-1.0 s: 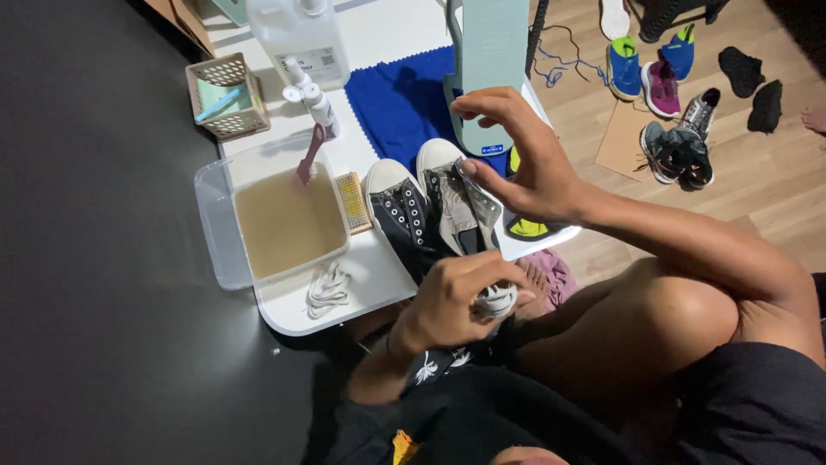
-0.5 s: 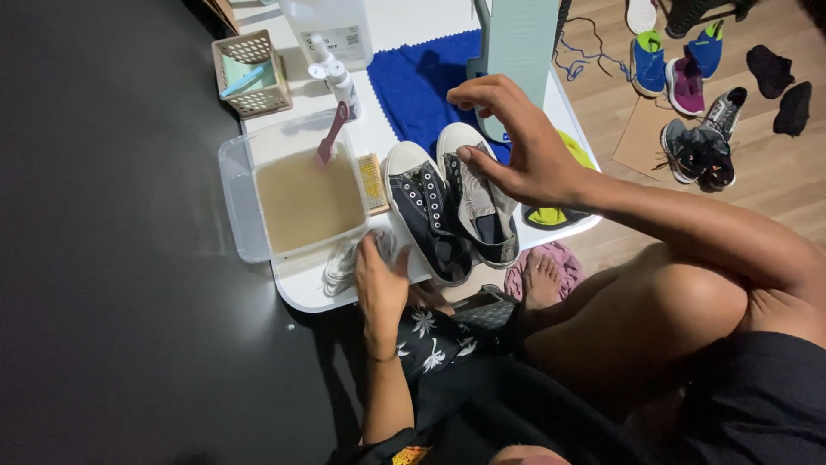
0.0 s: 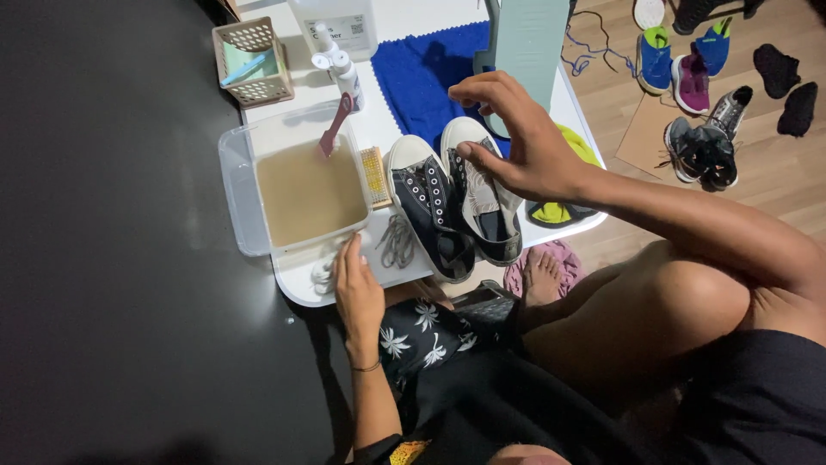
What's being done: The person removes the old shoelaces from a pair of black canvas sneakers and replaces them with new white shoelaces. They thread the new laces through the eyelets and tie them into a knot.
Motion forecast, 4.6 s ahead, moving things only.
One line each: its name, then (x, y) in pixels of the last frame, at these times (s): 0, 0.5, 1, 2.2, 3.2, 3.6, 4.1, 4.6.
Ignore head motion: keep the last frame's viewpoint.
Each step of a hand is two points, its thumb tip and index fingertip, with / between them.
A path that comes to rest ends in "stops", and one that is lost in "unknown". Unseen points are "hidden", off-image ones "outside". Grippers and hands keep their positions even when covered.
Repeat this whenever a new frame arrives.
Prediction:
greyish white shoelace: (396, 242) (393, 228) (365, 250) (359, 258) stops
left hand: (365, 263)/(358, 237) (417, 253)/(406, 224) (380, 256)/(369, 242) (467, 212)/(463, 185) (468, 213)/(458, 182) (468, 212)/(458, 183) (474, 209)/(459, 178) (490, 212)/(475, 179)
right hand: (460, 147)/(451, 96) (464, 148)/(454, 98) (479, 140)/(472, 92) (517, 181)/(506, 168) (476, 92)/(478, 91) (488, 112)/(487, 109) (499, 199)/(498, 193) (498, 208)/(490, 193)

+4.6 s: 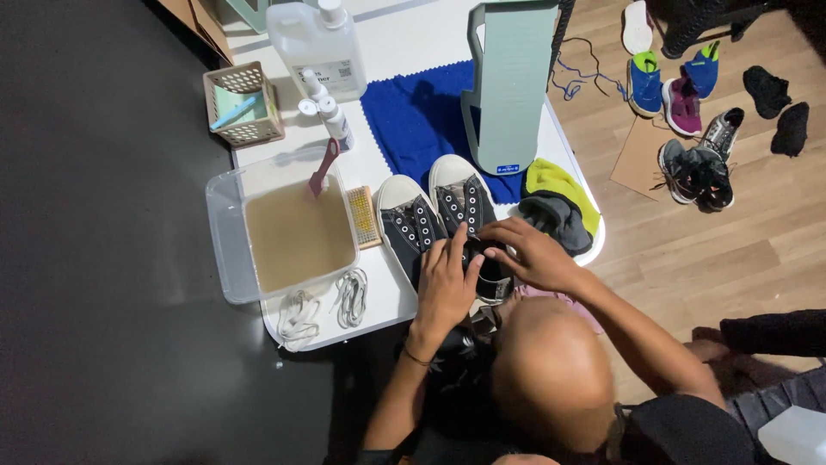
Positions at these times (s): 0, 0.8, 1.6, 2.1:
left hand: (479, 256)/(464, 223) (476, 294)/(452, 238) (516, 301)/(500, 275) (511, 286)/(505, 276)
right hand: (487, 254)/(479, 237) (489, 245)/(477, 234) (489, 220)/(484, 207) (514, 219)/(513, 206)

